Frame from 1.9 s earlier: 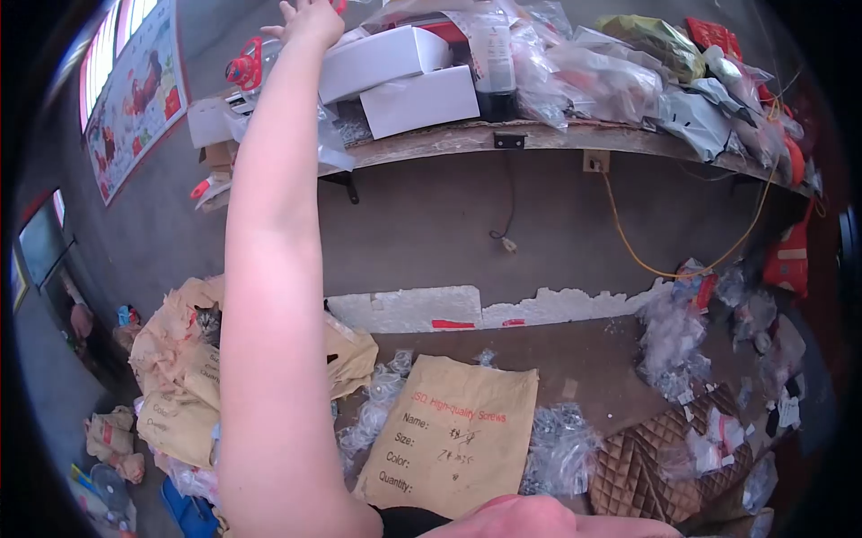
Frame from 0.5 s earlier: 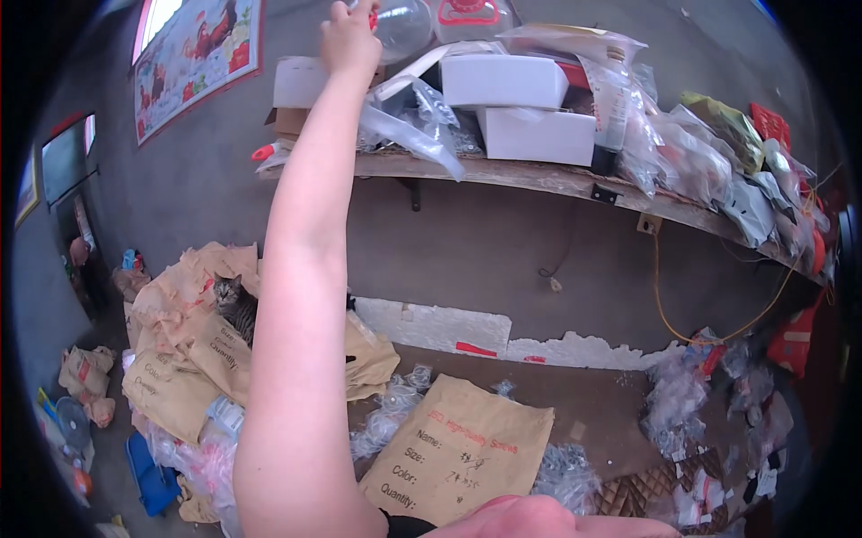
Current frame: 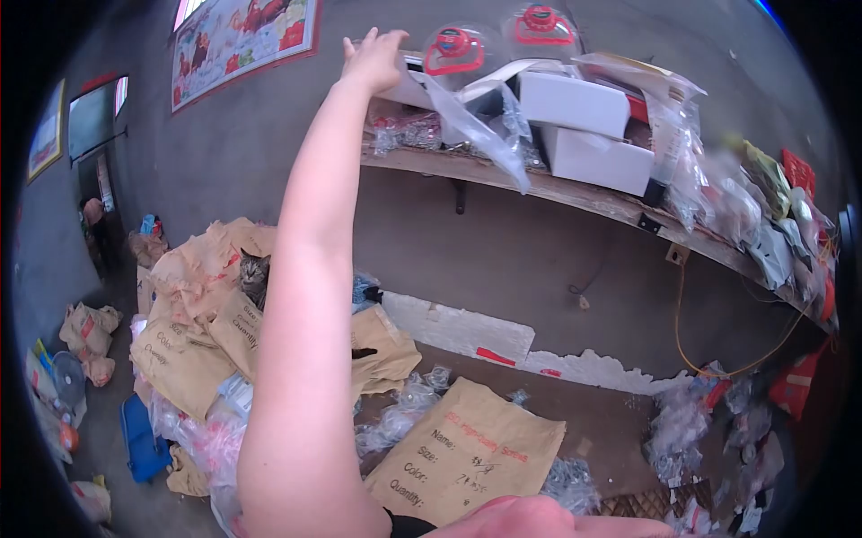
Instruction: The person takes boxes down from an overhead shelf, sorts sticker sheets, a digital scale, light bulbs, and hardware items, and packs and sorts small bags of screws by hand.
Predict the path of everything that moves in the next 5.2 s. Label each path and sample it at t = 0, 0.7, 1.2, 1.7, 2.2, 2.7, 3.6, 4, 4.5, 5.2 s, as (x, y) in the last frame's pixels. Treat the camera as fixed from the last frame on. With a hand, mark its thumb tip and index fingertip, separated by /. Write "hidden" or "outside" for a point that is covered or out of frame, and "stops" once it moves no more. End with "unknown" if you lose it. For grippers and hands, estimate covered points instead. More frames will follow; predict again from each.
open cardboard box: (403, 85) (392, 82) (368, 79) (292, 90) (368, 272) (443, 508) stops
white and blue digital scale: hidden hidden hidden (376, 81) (447, 312) (596, 481) (549, 533) (563, 536) outside outside
silver and black digital scale: hidden hidden hidden (356, 89) (414, 339) (560, 506) outside outside outside outside
sticker sheet with dense gray dots: hidden hidden hidden hidden (350, 352) (433, 503) (459, 527) (445, 498) (434, 491) (433, 498)
strip of green packets: hidden hidden hidden hidden (337, 350) (457, 506) (457, 506) (457, 506) (457, 506) (446, 519)
left hand: (394, 71)/(407, 31) (371, 83)/(388, 57) (333, 65)/(336, 40) (220, 88)/(209, 56) (252, 370)/(243, 373) (383, 512)/(385, 518) (424, 523)/(438, 517) (411, 508)/(425, 499) (427, 528)/(435, 522) (443, 521)/(450, 513)
right hand: (622, 498)/(627, 482) (411, 75)/(391, 52) (435, 68)/(431, 55) (385, 90)/(378, 56) (407, 328)/(427, 307) (564, 518)/(583, 502) outside outside outside outside

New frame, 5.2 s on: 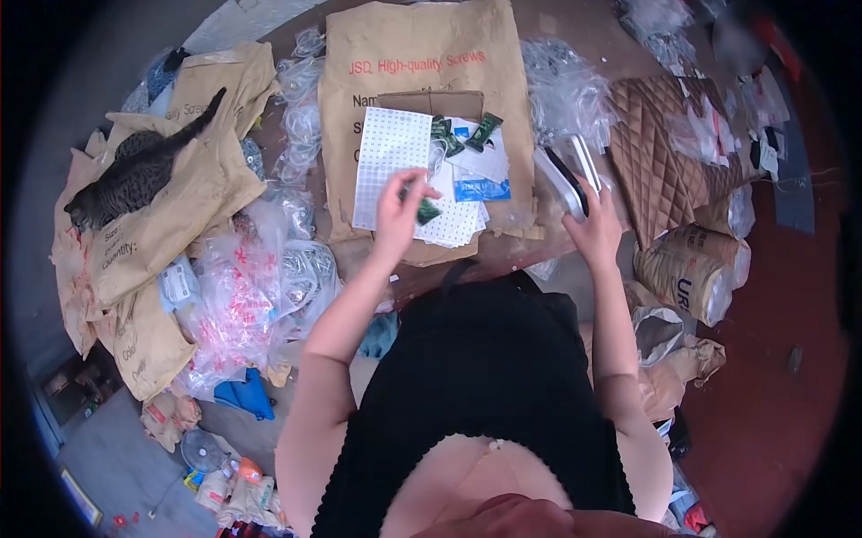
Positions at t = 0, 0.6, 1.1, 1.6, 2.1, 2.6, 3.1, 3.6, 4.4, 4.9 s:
white and blue digital scale: (585, 167) (604, 195) (525, 149) (415, 150) (421, 146) stops
silver and black digital scale: (560, 184) (579, 208) (509, 167) (440, 168) stops
strip of green packets: (424, 208) hidden hidden (418, 244) hidden hidden hidden hidden hidden hidden
white and blue packet: (480, 172) (482, 151) (449, 170) (455, 209) (458, 209) (465, 216) hidden hidden hidden hidden
left hand: (437, 195)/(436, 177) (481, 167)/(484, 160) (435, 203)/(439, 194) (426, 213)/(417, 192) (459, 241)/(464, 216) (455, 240)/(463, 210) (439, 198)/(431, 196) (444, 209)/(438, 196) (429, 211)/(426, 194) (431, 210)/(429, 196)
right hand: (573, 219)/(579, 179) (583, 242)/(599, 204) (535, 200)/(524, 164) (447, 187)/(419, 177) (477, 219)/(476, 209) (475, 202)/(466, 198) (475, 230)/(475, 216) (462, 218)/(453, 201) (461, 193)/(459, 188) (461, 192)/(463, 189)

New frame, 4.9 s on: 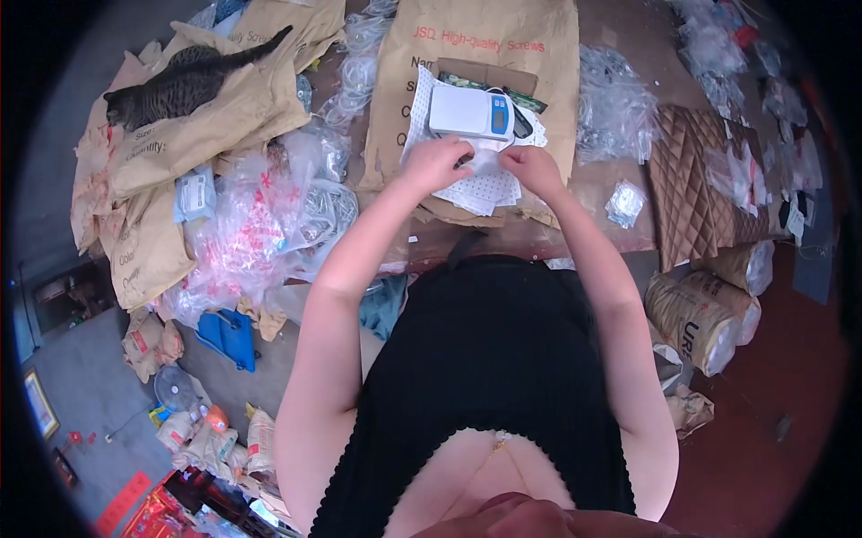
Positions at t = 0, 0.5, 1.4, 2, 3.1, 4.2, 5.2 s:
white sticker sheets with small dots: (482, 184) (469, 185) (461, 191) (464, 190) (473, 183) (490, 173) (502, 177)
left hand: (469, 171)/(469, 157) (467, 171)/(466, 157) (460, 169)/(458, 154) (460, 171)/(456, 155) (469, 169)/(467, 152) (473, 155)/(473, 134) (472, 170)/(462, 154)
right hand: (502, 162)/(504, 161) (487, 198)/(488, 189) (486, 193)/(481, 181) (491, 187)/(490, 177) (493, 184)/(498, 181) (486, 195)/(485, 179) (495, 166)/(491, 158)

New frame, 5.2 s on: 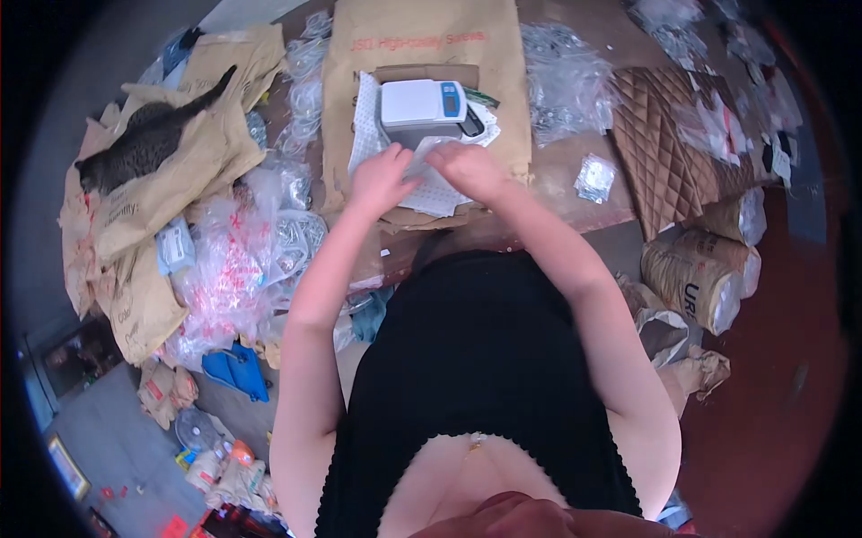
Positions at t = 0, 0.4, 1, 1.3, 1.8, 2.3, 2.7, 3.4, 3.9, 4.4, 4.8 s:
left hand: (422, 177)/(409, 163) (411, 158)/(400, 152) (415, 165)/(406, 158) (429, 178)/(415, 163) (419, 168)/(407, 164) (417, 166)/(404, 169) (422, 170)/(408, 167) (417, 160)/(400, 166) (416, 164)/(402, 167) (413, 175)/(406, 168) (409, 184)/(406, 164)
right hand: (443, 169)/(438, 162) (488, 167)/(488, 157) (476, 148)/(471, 150) (475, 136)/(471, 138) (471, 122)/(467, 132) (471, 119)/(461, 122) (472, 131)/(462, 134) (450, 214)/(448, 198) (439, 192)/(443, 190) (428, 177)/(432, 177) (422, 166)/(426, 167)

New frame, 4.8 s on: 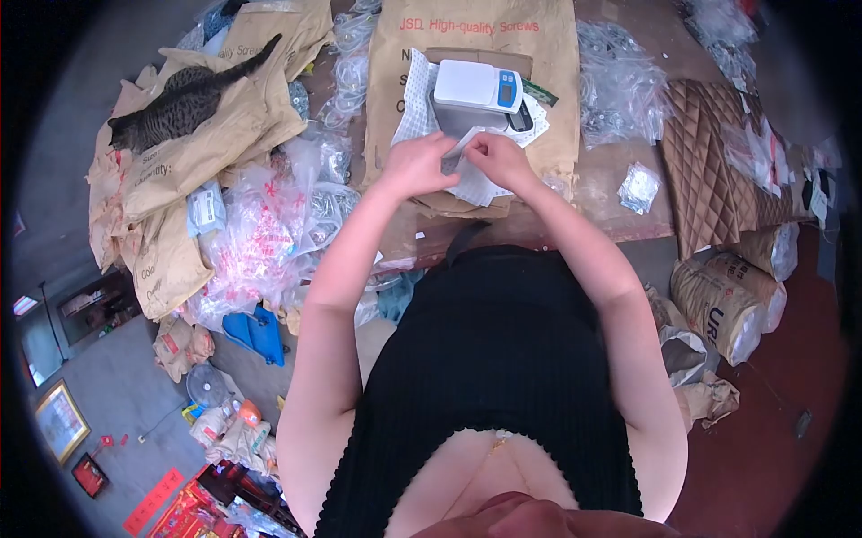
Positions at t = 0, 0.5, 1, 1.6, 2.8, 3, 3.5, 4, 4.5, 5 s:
white sticker sheets with small dots: (475, 175) (477, 155) (478, 152) (474, 161) (474, 162) (474, 162) (476, 162) (471, 167) stops
left hand: (453, 170)/(452, 150) (452, 147)/(443, 144) (453, 140)/(444, 135) stops
right hand: (468, 154)/(472, 155) (468, 205)/(455, 186) (462, 202)/(447, 182) (510, 182)/(500, 164) (498, 187)/(488, 171) (495, 186)/(483, 173) (496, 192)/(485, 180) (486, 172)/(485, 167) (486, 172)/(486, 171) (486, 156)/(488, 153)

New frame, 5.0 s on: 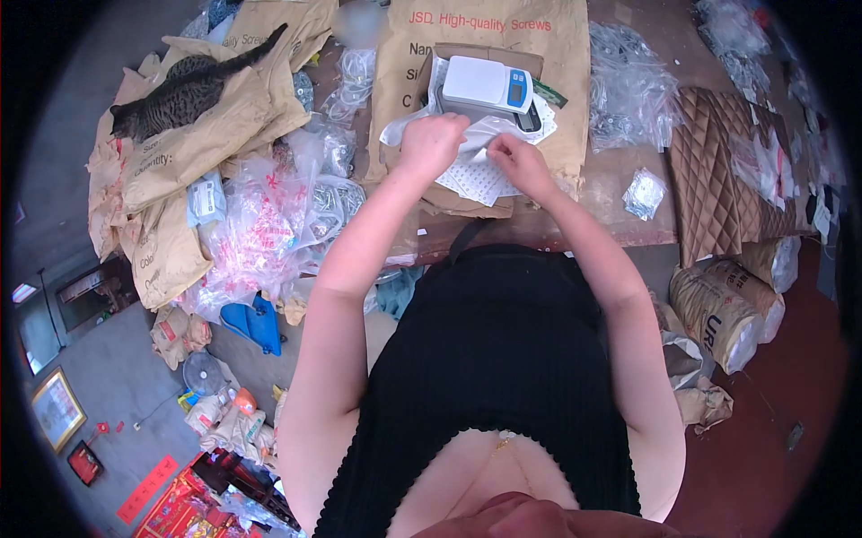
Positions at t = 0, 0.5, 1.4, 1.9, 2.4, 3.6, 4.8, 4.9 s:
silver and black digital scale: (490, 110) (490, 110) (490, 110) (490, 110) (488, 95) (496, 93) (500, 88) (501, 88)
white sticker sheets with small dots: (477, 168) (476, 169) (483, 160) (485, 162) (492, 159) (498, 153) stops
right hand: (493, 156)/(494, 153) (491, 166)/(494, 157) (492, 185)/(494, 181) (506, 146)/(501, 137) (499, 131)/(490, 118) (520, 167)/(513, 167) (527, 156)/(526, 144) (529, 154)/(526, 143)

